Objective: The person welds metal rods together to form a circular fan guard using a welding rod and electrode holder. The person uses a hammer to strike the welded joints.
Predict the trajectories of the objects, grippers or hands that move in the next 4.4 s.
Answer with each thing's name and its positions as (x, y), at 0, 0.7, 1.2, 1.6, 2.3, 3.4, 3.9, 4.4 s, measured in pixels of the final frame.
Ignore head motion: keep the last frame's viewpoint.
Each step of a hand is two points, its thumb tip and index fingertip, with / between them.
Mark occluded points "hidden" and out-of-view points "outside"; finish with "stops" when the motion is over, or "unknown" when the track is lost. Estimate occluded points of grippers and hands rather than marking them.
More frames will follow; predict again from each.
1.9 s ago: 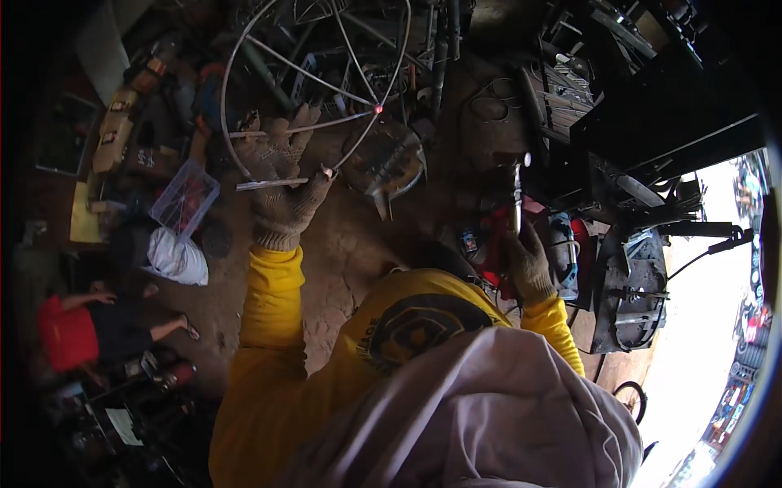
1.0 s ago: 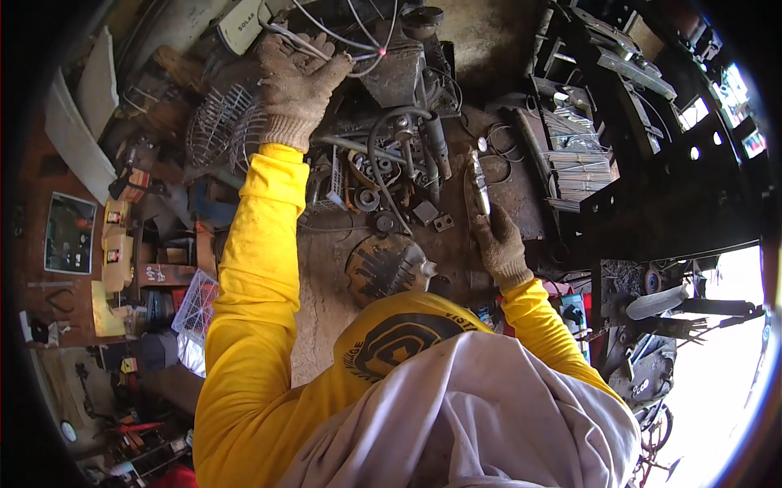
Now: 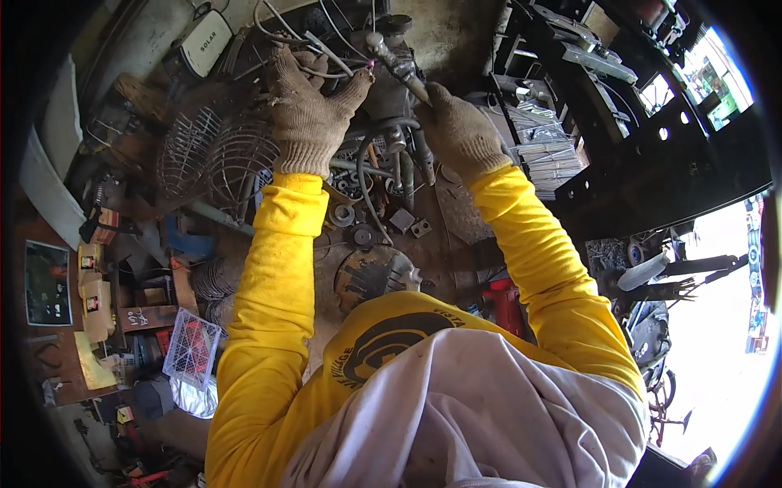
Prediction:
curved metal rod fan guard frame: (320, 34) (322, 32) (318, 34) (317, 38) (316, 39) (303, 67) (267, 102) (252, 152)
metal-handled hammer: (398, 67) (408, 63) (422, 43) (420, 47) (425, 47) (475, 185) (476, 193) (471, 211)
left hand: (376, 78)/(301, 41) (365, 73)/(289, 37) (357, 78)/(284, 46) (358, 81)/(289, 46) (359, 80)/(285, 43) (223, 119)/(261, 97) (198, 176)/(256, 148) (179, 217)/(218, 187)
right hand: (419, 105)/(428, 89) (421, 102)/(435, 97) (423, 90)/(437, 86) (420, 93)/(437, 92) (427, 90)/(443, 86) (467, 218)/(467, 213) (467, 226)/(468, 225) (457, 244)/(458, 246)

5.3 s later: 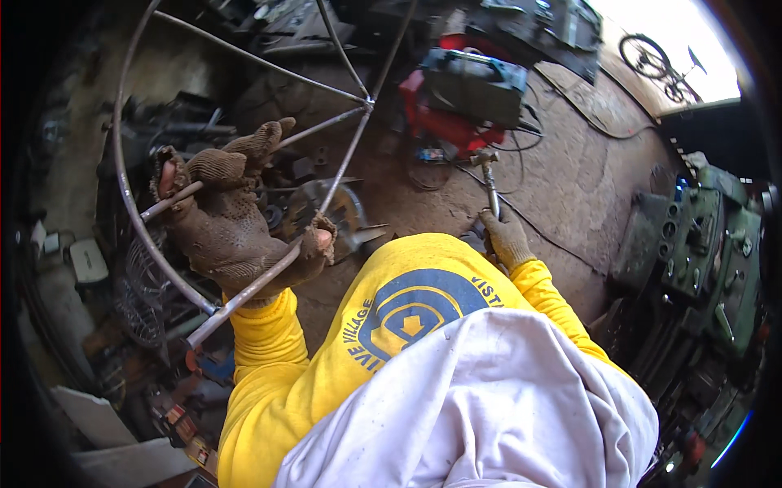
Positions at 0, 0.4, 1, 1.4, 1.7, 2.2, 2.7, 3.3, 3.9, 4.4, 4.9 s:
curved metal rod fan guard frame: (250, 134) (566, 11) outside outside outside outside outside outside outside outside outside
metal-handled hammer: (490, 183) (583, 179) (585, 86) (607, 55) outside hidden hidden hidden hidden hidden hidden
electrode holder with welding rod: hidden hidden hidden hidden hidden hidden hidden outside outside (658, 28) (631, 47)
left hand: (323, 229)/(171, 154) (575, 100)/outside (595, 42)/outside unknown
right hand: (482, 211)/(485, 219) (572, 200)/(572, 206) (603, 111)/(602, 98) (620, 77)/(619, 66) (592, 3)/outside outside outside outside unknown

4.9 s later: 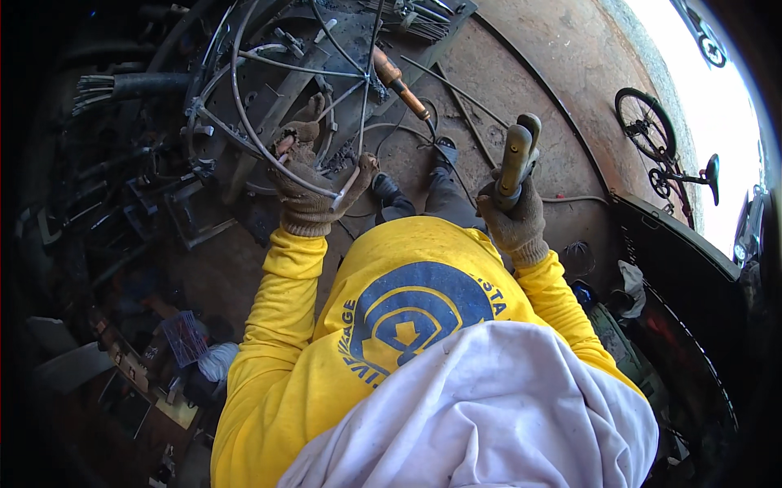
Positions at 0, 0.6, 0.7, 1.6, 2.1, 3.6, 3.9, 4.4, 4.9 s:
curved metal rod fan guard frame: (308, 83) (307, 99) (307, 100) (308, 103) (310, 103) (298, 99) (297, 91) (310, 76) (313, 60)
electrode holder with welding rod: (516, 159) (488, 152) (485, 151) (480, 147) (480, 146) (488, 140) (495, 138) (494, 142) (520, 132)
left hand: (374, 160)/(322, 106) (377, 161)/(332, 112) (375, 160)/(332, 110) (372, 173)/(328, 132) (370, 174)/(330, 141) (369, 163)/(320, 116) (367, 156)/(311, 101) (377, 145)/(307, 89) (378, 131)/(281, 73)
right hand: (481, 200)/(495, 176) (466, 198)/(482, 163) (464, 198)/(481, 162) (464, 192)/(479, 159) (466, 194)/(480, 163) (469, 187)/(486, 158) (470, 189)/(486, 155) (468, 190)/(485, 160) (486, 174)/(501, 158)

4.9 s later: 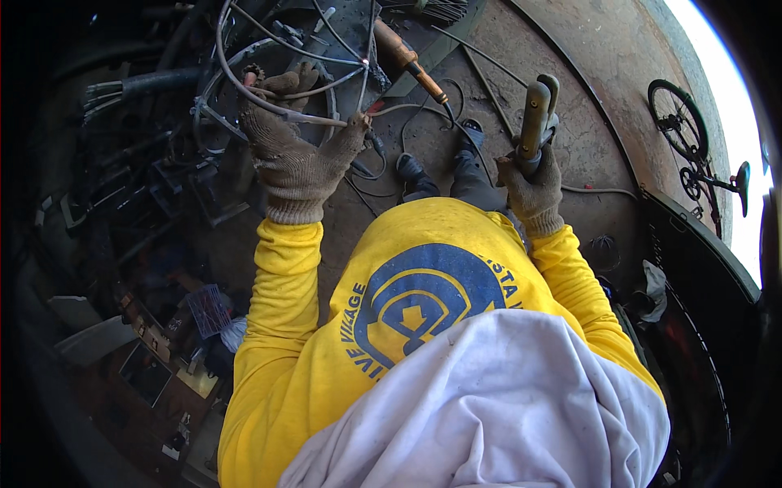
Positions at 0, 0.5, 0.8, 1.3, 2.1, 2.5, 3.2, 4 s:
curved metal rod fan guard frame: (298, 55) (310, 40) (308, 34) (306, 39) (325, 6) outside (261, 9) outside
electrode holder with welding rod: (536, 120) (550, 109) (555, 110) (560, 105) (588, 106) (583, 102) stops
left hand: (373, 120)/(265, 72) (309, 77)/(229, 50) (282, 64)/(232, 55) (261, 67)/(257, 57) (289, 2)/outside outside (155, 24)/(183, 0) (272, 29)/outside
right hand: (498, 162)/(516, 146) (511, 147)/(526, 133) (517, 144)/(531, 132) (522, 136)/(536, 126) (546, 129)/(558, 122) stops

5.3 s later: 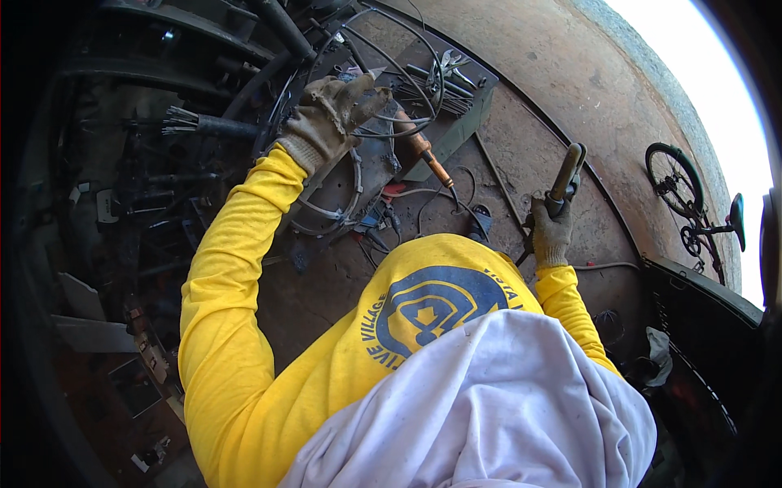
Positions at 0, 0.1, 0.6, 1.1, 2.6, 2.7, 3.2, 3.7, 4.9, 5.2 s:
curved metal rod fan guard frame: (381, 73) (377, 76) (339, 143) (363, 236) (413, 205) (416, 204) (413, 199) (416, 182) (408, 194) (410, 192)
electrode holder with welding rod: (566, 177) (562, 172) (566, 156) (562, 142) (533, 96) (533, 94) (529, 77) (460, 106) (533, 74) (530, 82)
left hand: (359, 134)/(391, 93) (354, 126)/(381, 91) (402, 207)/(331, 180) (419, 267)/(364, 260) (423, 216)/(410, 224) (427, 215)/(415, 229) (425, 204)/(409, 224) (426, 193)/(412, 209) (437, 205)/(403, 223) (439, 203)/(408, 219)
right hand: (535, 199)/(545, 196) (532, 197)/(542, 192) (540, 185)/(547, 178) (538, 183)/(547, 168) (537, 145)/(533, 126) (537, 143)/(533, 124) (529, 128)/(525, 111) (471, 161)/(456, 153) (525, 116)/(520, 104) (524, 127)/(520, 114)

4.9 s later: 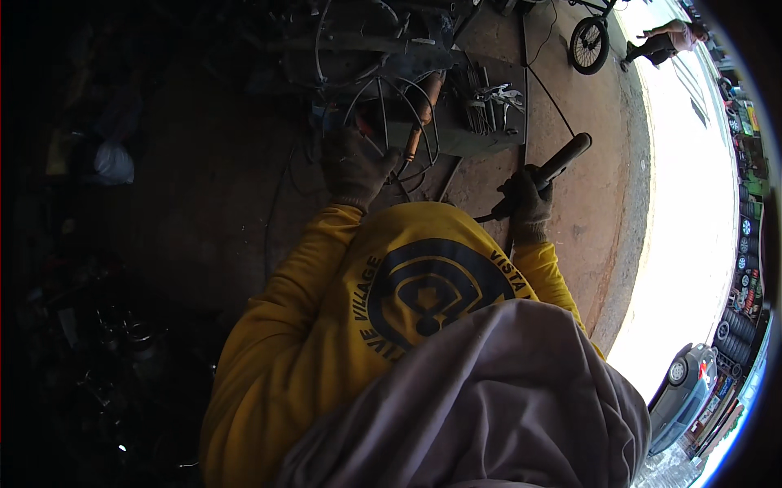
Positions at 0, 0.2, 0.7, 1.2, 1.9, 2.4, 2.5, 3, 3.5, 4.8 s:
electrode holder with welding rod: (560, 161) (551, 162) (516, 153) (504, 167) (496, 171) (491, 168) (489, 168) (491, 161) (490, 163) (483, 163)
left hand: (396, 152)/(361, 135) (399, 153)/(367, 138) (391, 156)/(369, 136) (385, 158)/(366, 140) (389, 155)/(367, 137) (385, 154)/(366, 141) (385, 155)/(372, 138) (391, 163)/(382, 146) (388, 162)/(385, 137) (388, 160)/(365, 145)
right hand: (521, 174)/(527, 166) (513, 179)/(519, 171) (485, 184)/(491, 172) (476, 201)/(482, 187) (478, 203)/(486, 169) (478, 208)/(482, 157) (480, 205)/(482, 151) (480, 196)/(481, 145) (475, 199)/(481, 165) (464, 194)/(472, 168)

